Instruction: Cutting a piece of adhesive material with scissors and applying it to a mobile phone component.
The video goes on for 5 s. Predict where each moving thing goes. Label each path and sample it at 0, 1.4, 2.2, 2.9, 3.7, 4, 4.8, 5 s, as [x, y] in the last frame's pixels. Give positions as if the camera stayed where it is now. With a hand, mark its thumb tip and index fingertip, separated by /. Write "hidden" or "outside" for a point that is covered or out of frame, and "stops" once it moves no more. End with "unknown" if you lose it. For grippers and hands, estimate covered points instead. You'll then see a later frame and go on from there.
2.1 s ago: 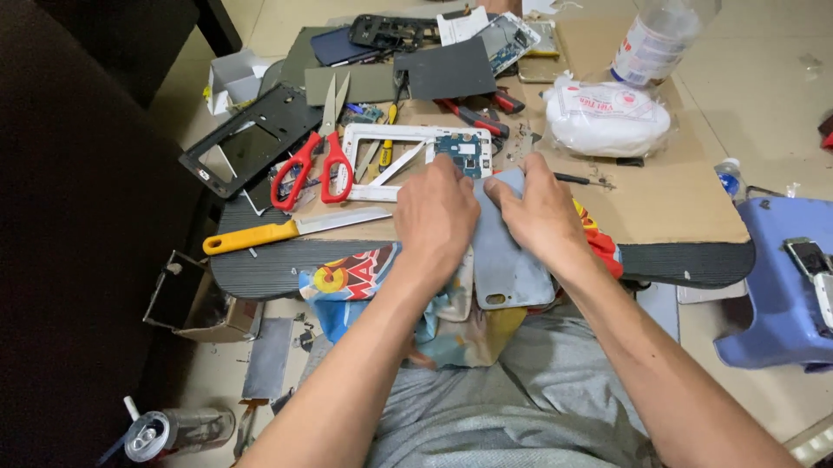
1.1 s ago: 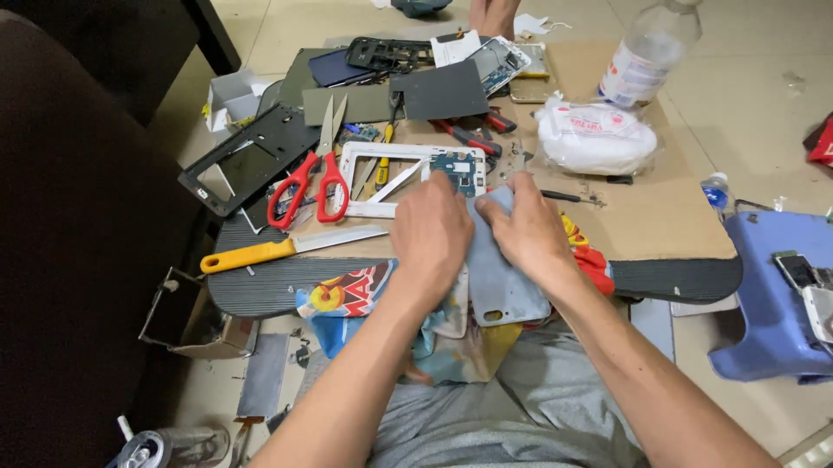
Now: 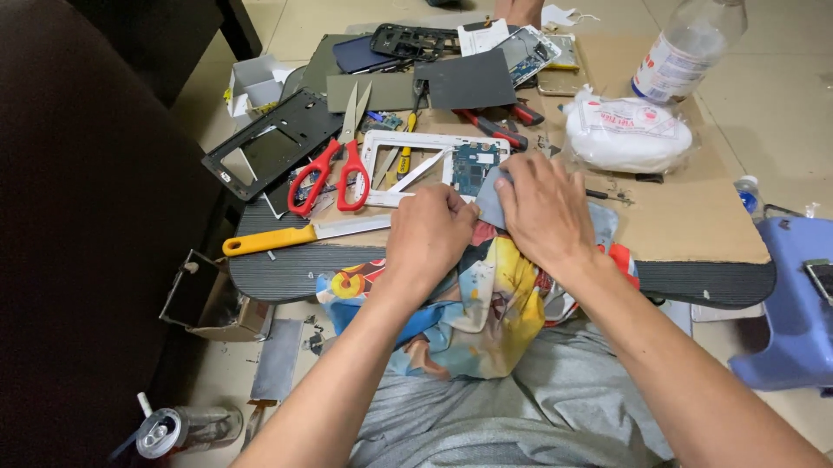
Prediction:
right hand: [500, 178]/[504, 168] [492, 187]/[498, 185] stops

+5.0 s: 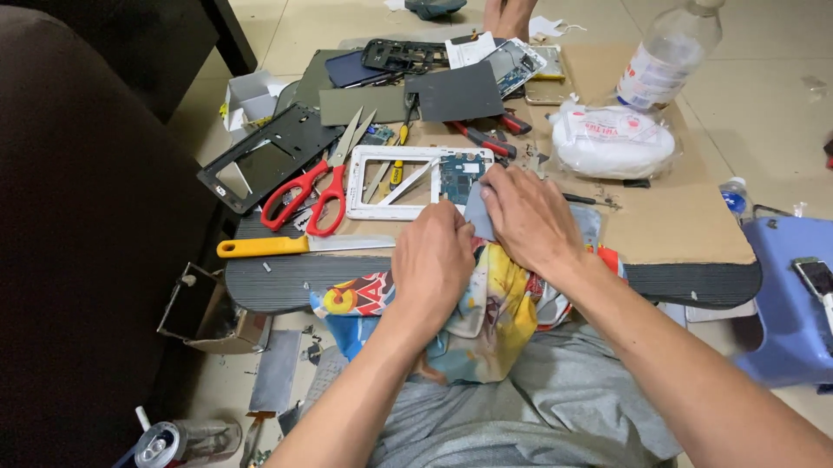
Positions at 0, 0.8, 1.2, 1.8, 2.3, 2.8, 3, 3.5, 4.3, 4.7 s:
blue-gray phone back cover: [532, 222] [532, 221] [530, 224] [560, 197] [523, 208] [522, 208] [521, 206] [521, 209] [523, 209] [514, 196]
colorful cartoon-print cloth: [461, 306] [461, 306] [461, 306] [461, 306] [461, 306] [449, 300] [444, 298] [438, 295] [441, 302] [429, 278]
left hand: [464, 226]/[457, 234] [468, 214]/[460, 220] [466, 208]/[457, 214] [475, 183]/[475, 192] [421, 155]/[429, 164] [432, 260]/[418, 260] [428, 240]/[413, 244] [389, 202]/[374, 214] [409, 217]/[398, 220] [371, 163]/[355, 175]
right hand: [486, 192]/[488, 190] [484, 190]/[489, 188] [478, 195]/[484, 193] [537, 159]/[537, 146] [483, 182]/[492, 166] [474, 182]/[498, 162] [476, 180]/[496, 162] [477, 181]/[495, 165] [481, 181]/[498, 166] [466, 180]/[476, 149]

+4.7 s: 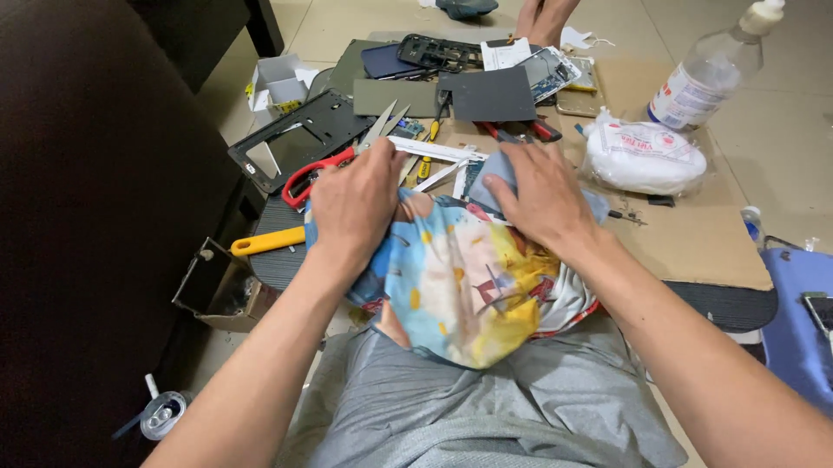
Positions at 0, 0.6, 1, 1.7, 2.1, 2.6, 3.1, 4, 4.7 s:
blue-gray phone back cover: [536, 199] [546, 225] [543, 232] [546, 233] [544, 231] [535, 230] [529, 235] [533, 235] [525, 233]
left hand: [401, 151]/[383, 162] [486, 201]/[480, 199] [481, 199]/[480, 194] [477, 212]/[492, 203] [490, 217]/[491, 216] [484, 208]/[487, 207] [472, 206]/[480, 209] [481, 218]/[488, 216] [477, 205]/[484, 202]
right hand: [490, 178]/[503, 148] [510, 187]/[529, 171] [512, 190]/[523, 173] [511, 192]/[523, 174] [510, 190]/[521, 174] [493, 220]/[521, 185] [492, 220]/[513, 192] [507, 213]/[514, 195] [488, 222]/[517, 192]

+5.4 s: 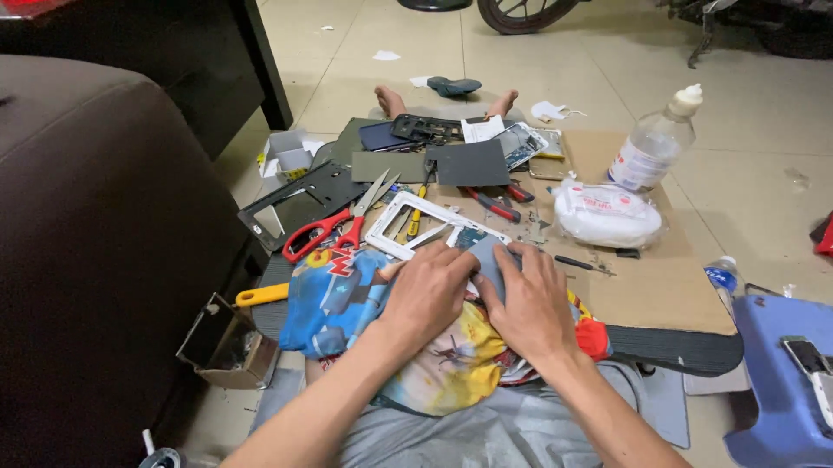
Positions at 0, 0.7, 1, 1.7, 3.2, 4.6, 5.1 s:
left hand: [465, 273]/[469, 273] [464, 261]/[467, 262] [468, 268]/[471, 268] [464, 265]/[464, 268] [446, 249]/[455, 243] [461, 261]/[467, 257] [451, 258]/[462, 250]
right hand: [480, 278]/[497, 250] [486, 270]/[496, 249] [486, 269]/[497, 249] [486, 268]/[497, 249] [488, 266]/[497, 246] [484, 264]/[497, 245] [492, 261]/[489, 245]

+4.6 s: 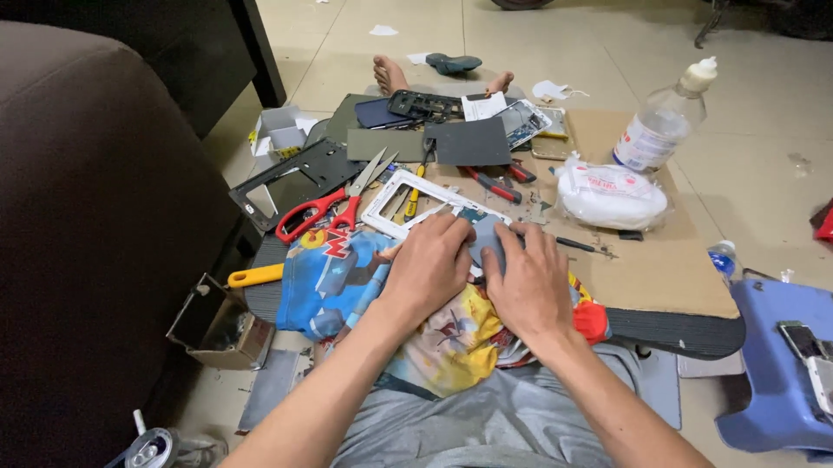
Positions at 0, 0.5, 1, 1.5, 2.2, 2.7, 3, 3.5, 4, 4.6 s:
blue-gray phone back cover: [508, 265] [512, 263] [513, 263] [511, 265] [512, 265] [525, 236] [507, 242] [510, 238] [500, 246] [502, 247]
left hand: [462, 246]/[469, 242] [452, 242]/[464, 235] [455, 235]/[463, 231] [448, 234]/[457, 233] [475, 256]/[477, 258] [452, 230]/[460, 220] [471, 248]/[479, 247] [495, 272]/[505, 274] [481, 250]/[490, 249] [485, 279]/[492, 286]
right hand: [486, 249]/[499, 230] [494, 246]/[491, 229] [492, 242]/[492, 227] [493, 241]/[492, 228] [494, 241]/[492, 229] [518, 187]/[531, 189] [519, 201]/[517, 208] [517, 202]/[523, 206] [510, 213]/[510, 215] [509, 210]/[521, 213]

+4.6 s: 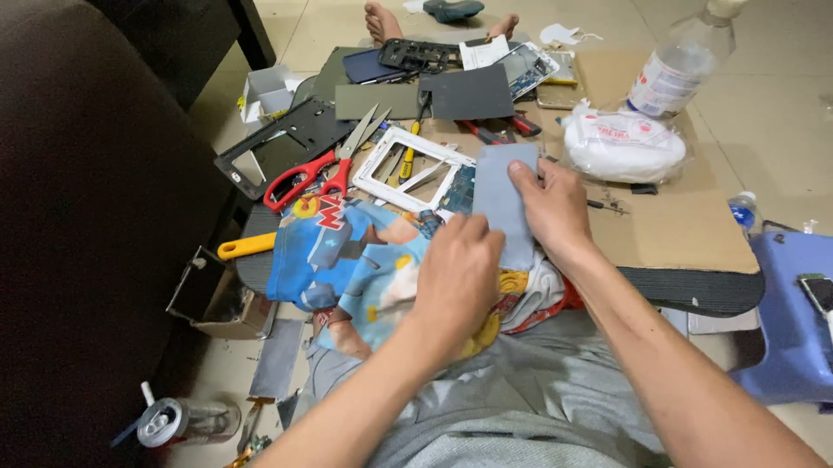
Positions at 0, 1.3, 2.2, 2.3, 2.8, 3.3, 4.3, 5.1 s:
blue-gray phone back cover: [504, 208] [503, 208] [500, 210] [501, 210] [505, 206] [536, 167] [530, 217] [528, 225]
left hand: [485, 243]/[493, 250] [477, 260]/[490, 252] [474, 234]/[481, 223] [473, 244]/[483, 238] [487, 256]/[500, 252] [450, 213]/[459, 205] [479, 236]/[490, 234] [475, 241]/[483, 242]
right hand: [510, 167]/[523, 169] [514, 163]/[521, 185] [505, 167]/[516, 186] [506, 167]/[517, 187] [514, 164]/[521, 182] [548, 155]/[565, 159] [530, 219]/[549, 215] [529, 225]/[545, 220]

